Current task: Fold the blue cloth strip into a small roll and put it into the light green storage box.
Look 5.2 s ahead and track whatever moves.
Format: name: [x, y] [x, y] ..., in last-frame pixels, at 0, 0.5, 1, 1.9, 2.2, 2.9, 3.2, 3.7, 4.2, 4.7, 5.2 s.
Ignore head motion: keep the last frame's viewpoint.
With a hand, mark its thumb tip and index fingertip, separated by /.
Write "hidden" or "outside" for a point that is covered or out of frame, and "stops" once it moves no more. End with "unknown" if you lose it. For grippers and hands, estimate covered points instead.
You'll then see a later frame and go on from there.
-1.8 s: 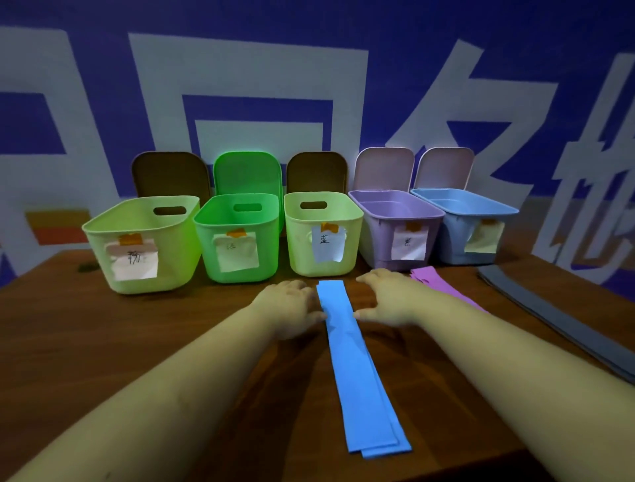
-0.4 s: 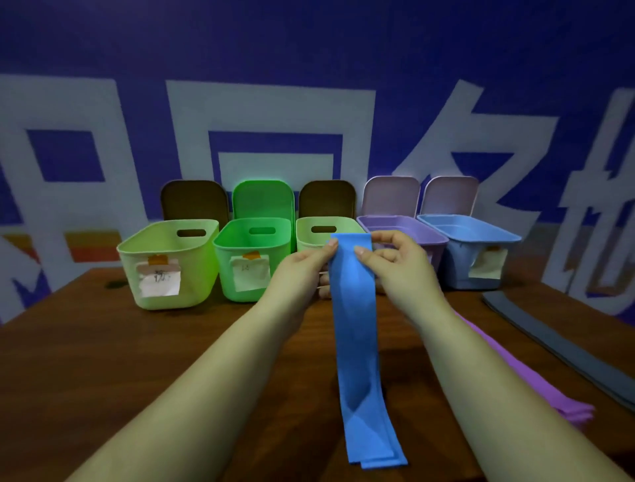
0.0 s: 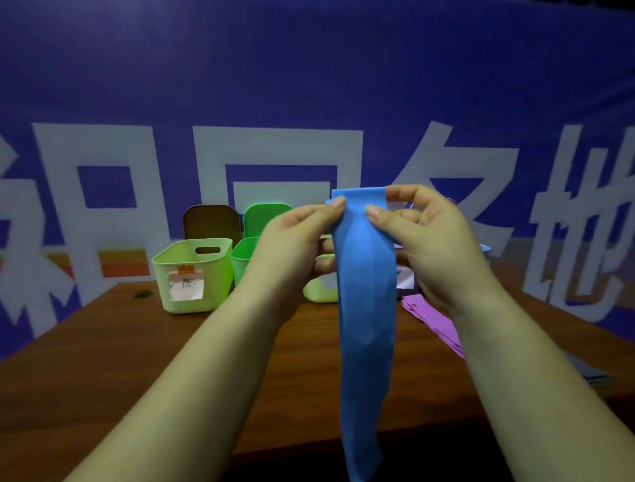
blue cloth strip: [365, 323] outside outside outside outside outside outside outside outside outside outside
left hand: [345, 197]/[358, 210] outside outside outside outside outside outside outside outside outside outside
right hand: [367, 205]/[375, 189] outside outside outside outside outside outside outside outside outside outside

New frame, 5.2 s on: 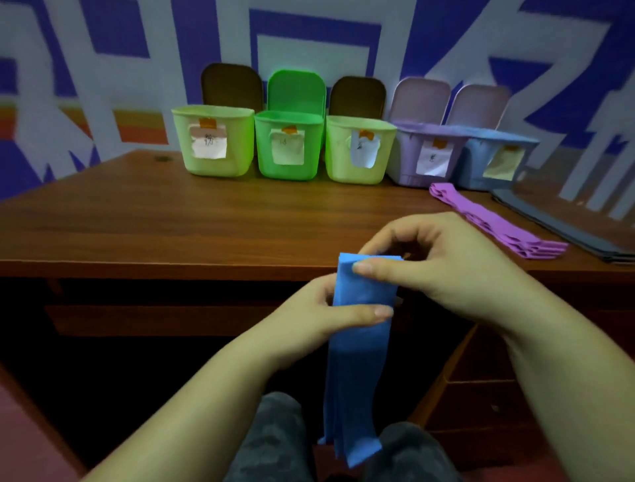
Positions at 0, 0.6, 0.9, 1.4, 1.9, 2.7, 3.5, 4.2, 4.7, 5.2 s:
blue cloth strip: [357, 353] [365, 354] [385, 259] [385, 265] [353, 281] [342, 272] [338, 262] [333, 273] [338, 271] [342, 270]
left hand: [394, 319]/[401, 292] [439, 282]/[410, 297] [412, 301]/[430, 305] [425, 293]/[462, 307] [376, 319]/[390, 339] [353, 278]/[370, 308] [302, 288]/[307, 284] [337, 194]/[336, 189] [331, 208]/[335, 203] [339, 207]/[335, 206]
right hand: [354, 269]/[358, 266] [370, 173]/[371, 188] [395, 51]/[386, 77] [366, 22]/[366, 48] [368, 114]/[369, 126] [342, 184]/[346, 190] [345, 188]/[348, 195] [339, 194]/[343, 198] [346, 203]/[338, 203] [341, 203]/[337, 203]

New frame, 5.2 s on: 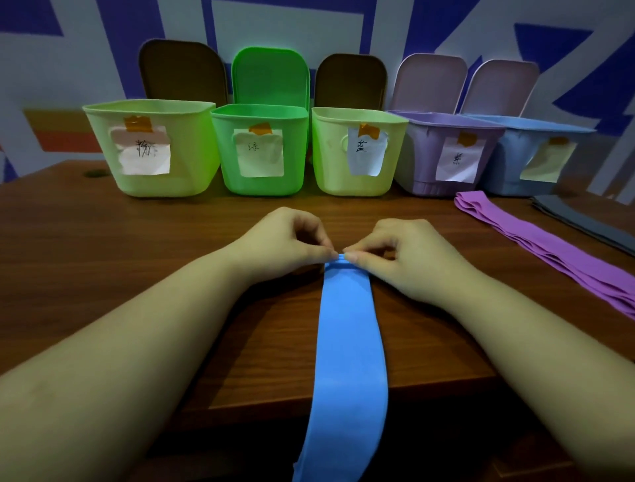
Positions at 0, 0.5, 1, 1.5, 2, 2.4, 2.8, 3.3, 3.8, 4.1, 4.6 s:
blue cloth strip: [350, 363] [350, 369] [350, 370] [350, 373] [352, 372] [351, 375] [351, 377] [349, 380] [346, 382] [346, 383] [341, 386]
left hand: [339, 254]/[332, 254] [338, 261]/[333, 257] [335, 264]/[339, 254] [330, 266]/[339, 260] [330, 262]/[337, 255] [321, 268]/[337, 265] [334, 264]/[342, 256] [335, 275]/[342, 266] [342, 270]/[345, 260] [345, 284]/[347, 273] [342, 284]/[337, 279]
right hand: [343, 251]/[335, 248] [349, 255]/[349, 254] [351, 264]/[354, 260] [358, 271]/[353, 267] [355, 262]/[350, 260] [359, 273]/[356, 269] [366, 275]/[354, 272] [350, 272]/[352, 246] [349, 283]/[357, 278] [347, 277]/[361, 267] [345, 289]/[362, 282]

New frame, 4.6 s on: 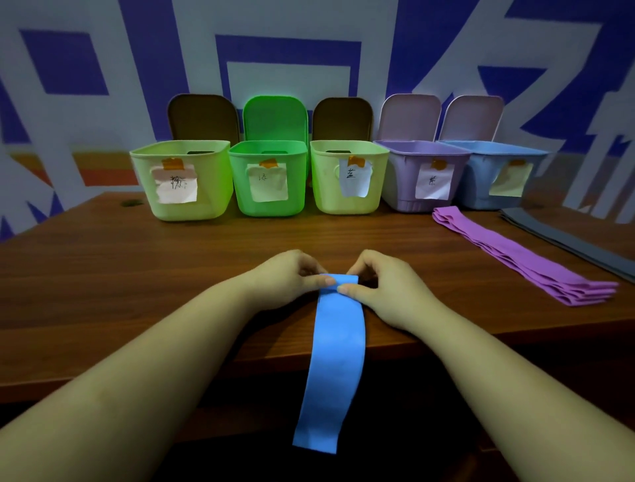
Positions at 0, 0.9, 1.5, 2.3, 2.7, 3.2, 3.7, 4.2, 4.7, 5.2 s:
blue cloth strip: [335, 358] outside outside outside outside outside hidden hidden hidden hidden
left hand: [334, 280]/[331, 278] outside outside [379, 454]/outside [336, 457]/outside outside unknown
right hand: [336, 283]/[348, 277] outside outside/[354, 448] [308, 469]/[314, 433] outside [248, 447]/[320, 371] unknown

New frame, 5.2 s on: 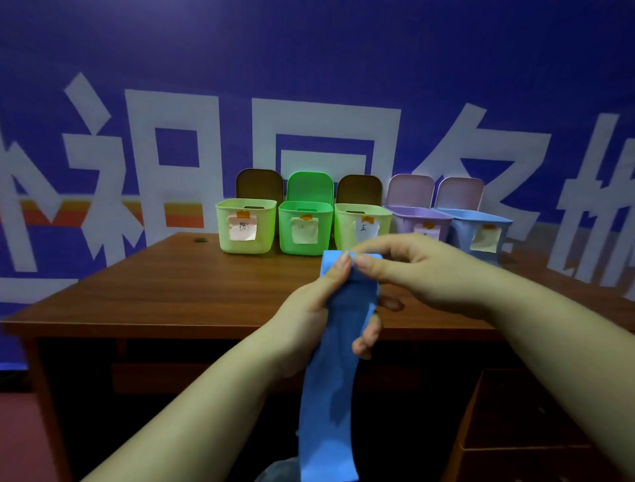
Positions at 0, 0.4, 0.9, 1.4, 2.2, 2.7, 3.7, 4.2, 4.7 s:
blue cloth strip: [337, 343] [348, 322] [346, 315] [351, 332] [329, 342] [336, 323] [338, 322] [345, 304] [345, 303]
left hand: [353, 249]/[396, 303] [379, 310]/[394, 292] [350, 252]/[387, 289] [335, 259]/[387, 283] [350, 280]/[369, 291] [342, 275]/[365, 295] [341, 293]/[366, 301] [344, 293]/[370, 297] [332, 269]/[365, 279]
right hand: [354, 265]/[331, 267] [351, 248]/[344, 231] [350, 279]/[336, 246] [347, 282]/[335, 262] [336, 310]/[323, 278] [335, 296]/[325, 273] [337, 308]/[330, 273] [343, 301]/[336, 265] [338, 312]/[334, 273]

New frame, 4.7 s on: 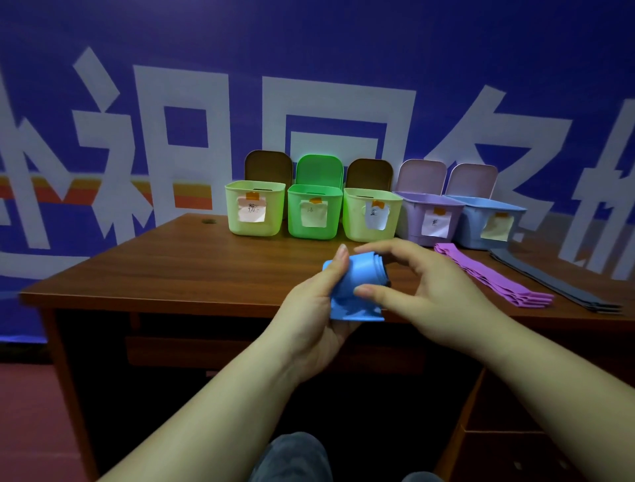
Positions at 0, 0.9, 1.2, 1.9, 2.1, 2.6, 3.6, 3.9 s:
blue cloth strip: [359, 281] [354, 277] [354, 273] [357, 285] [363, 294] [369, 294] [386, 214] [387, 196]
left hand: [348, 247]/[379, 258] [348, 255]/[363, 250] [343, 260]/[362, 251] [379, 282]/[346, 234] [363, 250]/[376, 264] [378, 280]/[368, 293] [393, 196]/[383, 206] [388, 181]/[390, 191]
right hand: [353, 289]/[348, 251] [355, 294]/[348, 252] [355, 296]/[354, 243] [375, 237]/[362, 284] [380, 255]/[357, 271] [383, 250]/[343, 273] [392, 196]/[383, 207] [392, 180]/[389, 191]

